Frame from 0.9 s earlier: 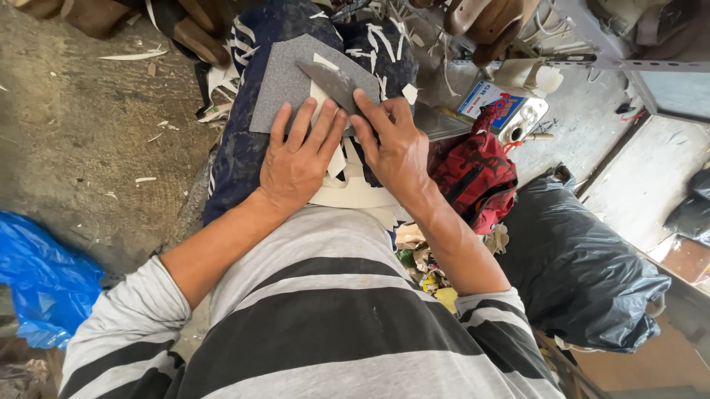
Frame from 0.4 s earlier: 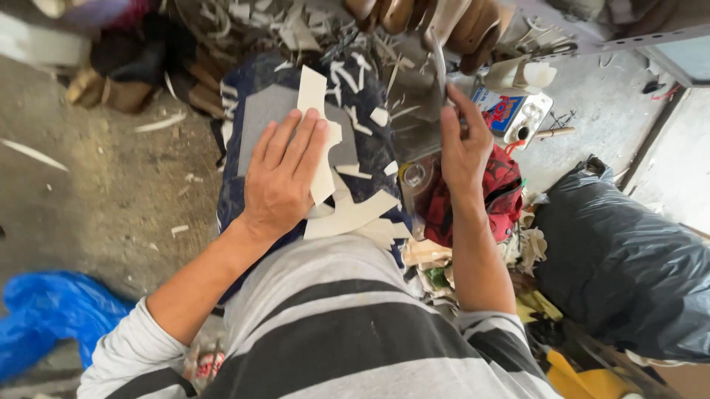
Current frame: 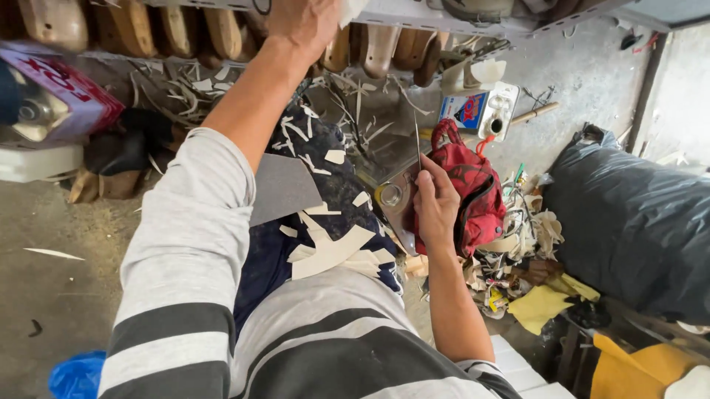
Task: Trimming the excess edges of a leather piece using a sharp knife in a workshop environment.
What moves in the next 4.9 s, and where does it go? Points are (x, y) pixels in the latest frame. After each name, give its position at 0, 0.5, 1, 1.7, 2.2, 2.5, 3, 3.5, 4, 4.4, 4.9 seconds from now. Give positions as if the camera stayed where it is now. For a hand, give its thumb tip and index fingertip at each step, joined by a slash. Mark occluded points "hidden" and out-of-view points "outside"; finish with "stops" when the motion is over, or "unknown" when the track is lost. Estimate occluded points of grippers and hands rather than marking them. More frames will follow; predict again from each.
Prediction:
steel skiving knife: (418, 150) (429, 158) (410, 180) (307, 202) (293, 196) (285, 193) (287, 197) (317, 204) (303, 206) (280, 201) (264, 200)
curved cream leather piece: (331, 252) (338, 248) (292, 208) (259, 197) (258, 198) (257, 196) (255, 196) (251, 171) stops
left hand: (349, 42)/(366, 13) (330, 267)/(327, 250) (275, 252)/(278, 237) (294, 221)/(278, 196) (287, 218)/(273, 192) (286, 218)/(272, 193) (293, 224)/(278, 200) (289, 230)/(285, 206) (280, 224)/(283, 205) stops
right hand: (426, 173)/(424, 159) (441, 180)/(432, 165) (422, 207)/(413, 190) (319, 223)/(319, 203) (308, 217)/(307, 200) (300, 210)/(296, 194) (301, 209)/(298, 190) (330, 223)/(328, 202) (321, 220)/(316, 204) (299, 215)/(292, 199) (285, 214)/(280, 198)

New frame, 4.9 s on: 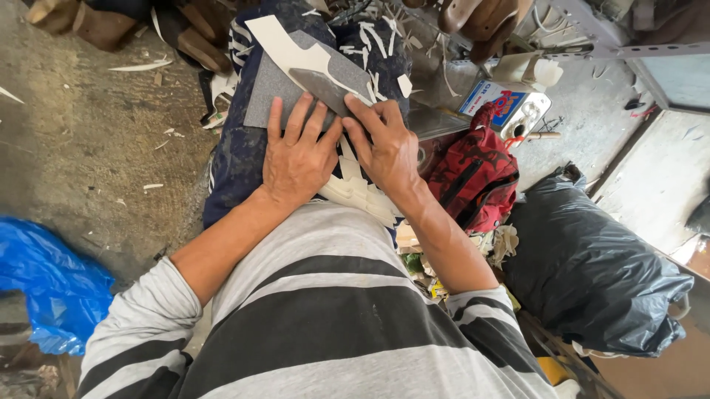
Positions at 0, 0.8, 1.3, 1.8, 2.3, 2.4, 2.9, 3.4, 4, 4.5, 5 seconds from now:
steel skiving knife: (332, 95) (350, 102) (332, 85) (381, 54) (348, 90) (347, 87) (369, 85) (353, 110) (345, 109) (347, 105) (339, 93)
curved cream leather piece: (304, 61) (314, 74) (314, 83) (313, 80) (310, 81) (308, 81) (319, 90) (316, 94) (326, 102) (338, 92) (336, 89)
left hand: (331, 134)/(341, 113) (330, 138)/(338, 104) (330, 135)/(336, 104) (321, 123)/(339, 94) (324, 125)/(342, 100) (325, 124)/(341, 99) (314, 127)/(333, 102) (313, 130)/(332, 109) (327, 140)/(339, 119) (330, 136)/(348, 116) (331, 133)/(347, 115)
right hand: (350, 120)/(349, 100) (364, 125)/(365, 105) (347, 113)/(349, 93) (383, 90)/(392, 65) (364, 118)/(365, 98) (362, 115)/(364, 94) (382, 115)/(382, 93) (371, 133)/(369, 112) (361, 131)/(360, 112) (365, 126)/(364, 106) (355, 120)/(356, 98)

